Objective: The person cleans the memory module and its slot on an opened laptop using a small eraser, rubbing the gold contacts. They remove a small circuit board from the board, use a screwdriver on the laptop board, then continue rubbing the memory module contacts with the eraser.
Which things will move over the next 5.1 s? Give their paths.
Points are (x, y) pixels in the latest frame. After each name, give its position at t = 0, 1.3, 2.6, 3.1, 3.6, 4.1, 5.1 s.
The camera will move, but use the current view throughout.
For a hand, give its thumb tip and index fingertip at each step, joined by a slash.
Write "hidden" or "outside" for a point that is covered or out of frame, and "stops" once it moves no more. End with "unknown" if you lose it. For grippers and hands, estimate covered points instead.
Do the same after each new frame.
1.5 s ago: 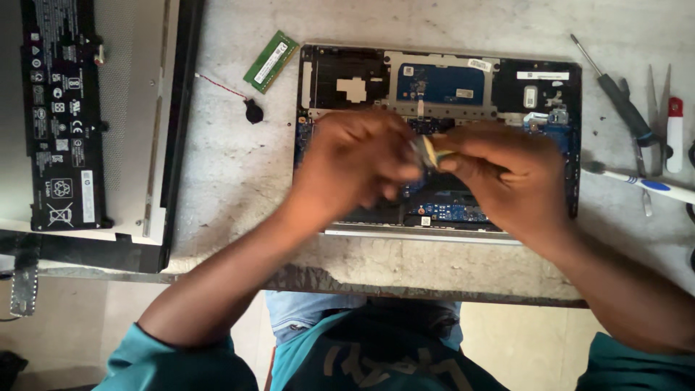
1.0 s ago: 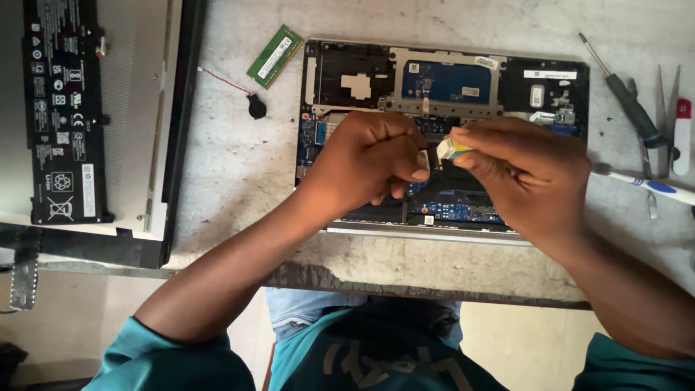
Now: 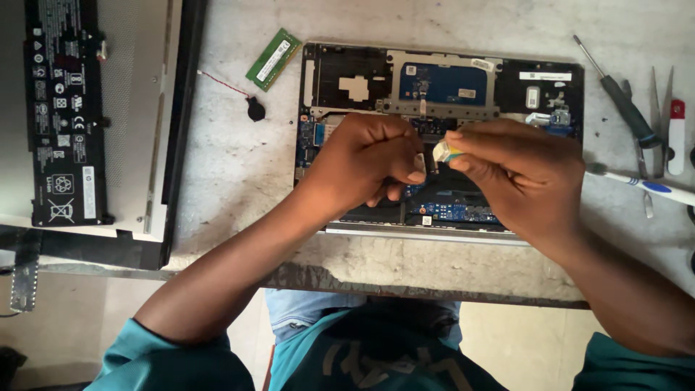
small eraser with yellow and teal sleeve: (446, 152) (445, 152) (441, 156) (440, 158) (431, 155) (497, 117) (439, 160)
black M.2 SSD circuit board with white label: (420, 163) (427, 174) (420, 168) (418, 165) (414, 145) (424, 136) (420, 163)
left hand: (419, 162)/(413, 169) (421, 163)/(422, 179) (421, 165)/(416, 176) (411, 162)/(415, 167) (398, 143)/(405, 149) (411, 153)/(428, 139) (411, 146)/(419, 155)
right hand: (455, 159)/(457, 138) (455, 158)/(455, 137) (453, 162)/(449, 143) (450, 167)/(447, 145) (445, 163)/(442, 142) (499, 126)/(513, 101) (451, 163)/(445, 144)

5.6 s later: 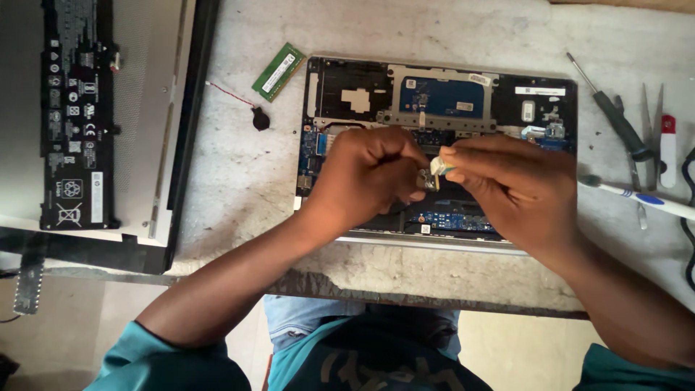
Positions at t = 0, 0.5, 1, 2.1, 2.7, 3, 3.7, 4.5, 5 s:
small eraser with yellow and teal sleeve: (442, 166) (438, 172) (437, 178) (437, 173) (442, 168) (441, 171) (475, 142) (516, 205) hidden
black M.2 SSD circuit board with white label: (426, 180) (420, 174) (418, 168) (420, 173) (426, 182) (422, 175) (422, 147) (440, 193) (443, 211)
left hand: (415, 165)/(422, 174) (407, 158)/(418, 165) (408, 159)/(415, 164) (411, 162)/(419, 167) (414, 168)/(424, 173) (412, 163)/(421, 168) (406, 157)/(422, 135) (425, 197)/(426, 184) (415, 199)/(423, 112)
right hand: (452, 172)/(447, 151) (449, 179)/(445, 162) (448, 182)/(444, 165) (448, 182)/(444, 161) (451, 176)/(449, 155) (451, 176)/(449, 156) (478, 148)/(487, 127) (460, 209)/(476, 182) (465, 263)/(467, 262)

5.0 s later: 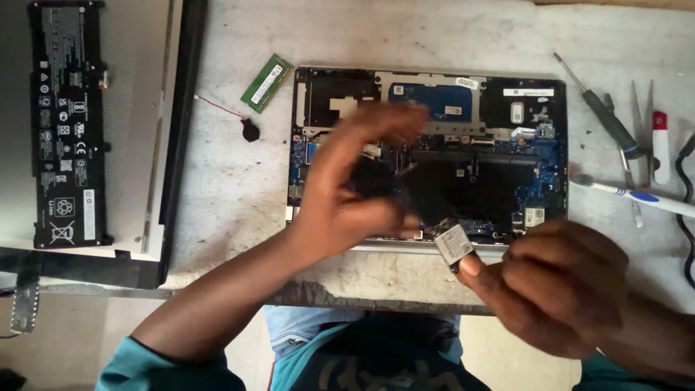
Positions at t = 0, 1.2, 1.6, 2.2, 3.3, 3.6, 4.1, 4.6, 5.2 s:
small eraser with yellow and teal sleeve: hidden (636, 112) (618, 123) (589, 141) stops
black M.2 SSD circuit board with white label: (437, 215) hidden (420, 184) (419, 264) (378, 127) (360, 130) (359, 133) (357, 137) (355, 138)
left hand: (408, 205)/(411, 118) (447, 343)/(465, 340) (380, 181)/(381, 156) (394, 248)/(405, 220) (337, 100)/(359, 94) (330, 106)/(344, 105) (321, 114)/(334, 113) (318, 115)/(330, 115) (316, 117)/(329, 115)
right hand: (461, 267)/(462, 266) (593, 114)/(595, 113) (603, 112)/(600, 112) (603, 114)/(608, 101) (568, 103)/(570, 103) (565, 93)/(574, 92) (537, 98)/(555, 89) (540, 114)/(549, 98) (546, 124)/(553, 118)

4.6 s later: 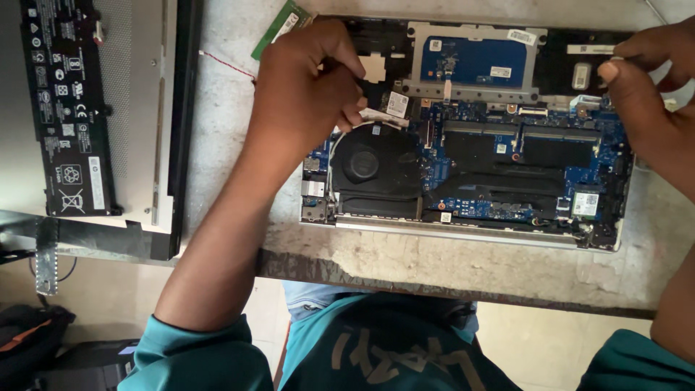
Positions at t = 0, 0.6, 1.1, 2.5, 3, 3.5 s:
left hand: (339, 74)/(353, 74) (337, 76)/(352, 74) (337, 76)/(351, 76) (383, 67)/(384, 60) outside unknown
right hand: (600, 75)/(613, 55) (605, 88)/(614, 80) (600, 93)/(608, 75) (396, 110)/(390, 69) (384, 105)/(376, 74) (395, 101)/(390, 93)

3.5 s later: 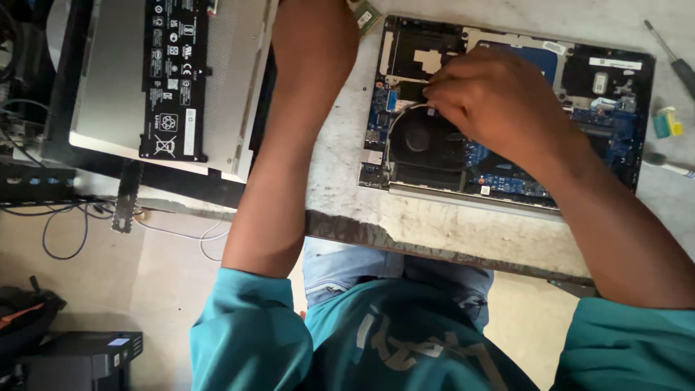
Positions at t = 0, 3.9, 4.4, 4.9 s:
black M.2 SSD circuit board with white label: (414, 92) (443, 108) stops
black-handled screwdriver: (683, 73) hidden (684, 100) (650, 87)
right hand: (431, 102)/(426, 95) (557, 91)/(550, 48) (637, 100)/(638, 80) (637, 83)/(647, 54)

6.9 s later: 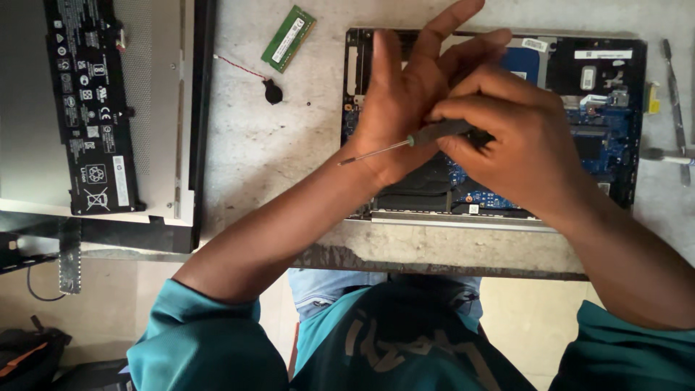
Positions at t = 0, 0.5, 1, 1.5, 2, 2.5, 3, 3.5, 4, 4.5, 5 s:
black-handled screwdriver: (429, 135) (456, 135) (500, 155) (550, 76) (578, 28) (534, 65) (527, 71) (538, 30) (557, 3) hidden hidden
tiny screw: hidden hidden hidden hidden hidden (393, 23) (393, 21) (402, 5) hidden hidden hidden
left hand: (369, 40)/(464, 17) (419, 49)/(480, 37) (477, 109)/(471, 108) (437, 77)/(439, 64) (386, 43)/(393, 38) (384, 40)/(386, 36) (384, 40)/(386, 34) (392, 16)/(382, 5) (384, 0)/(387, 5) (368, 145)/(362, 90) (376, 164)/(360, 108)
right hand: (437, 135)/(433, 114) (446, 113)/(463, 98) (482, 113)/(498, 94) (507, 89)/(521, 63) (615, 81)/(620, 72) (579, 89)/(615, 75) (570, 98)/(606, 90) (544, 57)/(606, 25) (571, 32)/outside (626, 7)/(610, 21) (615, 13)/(598, 31)

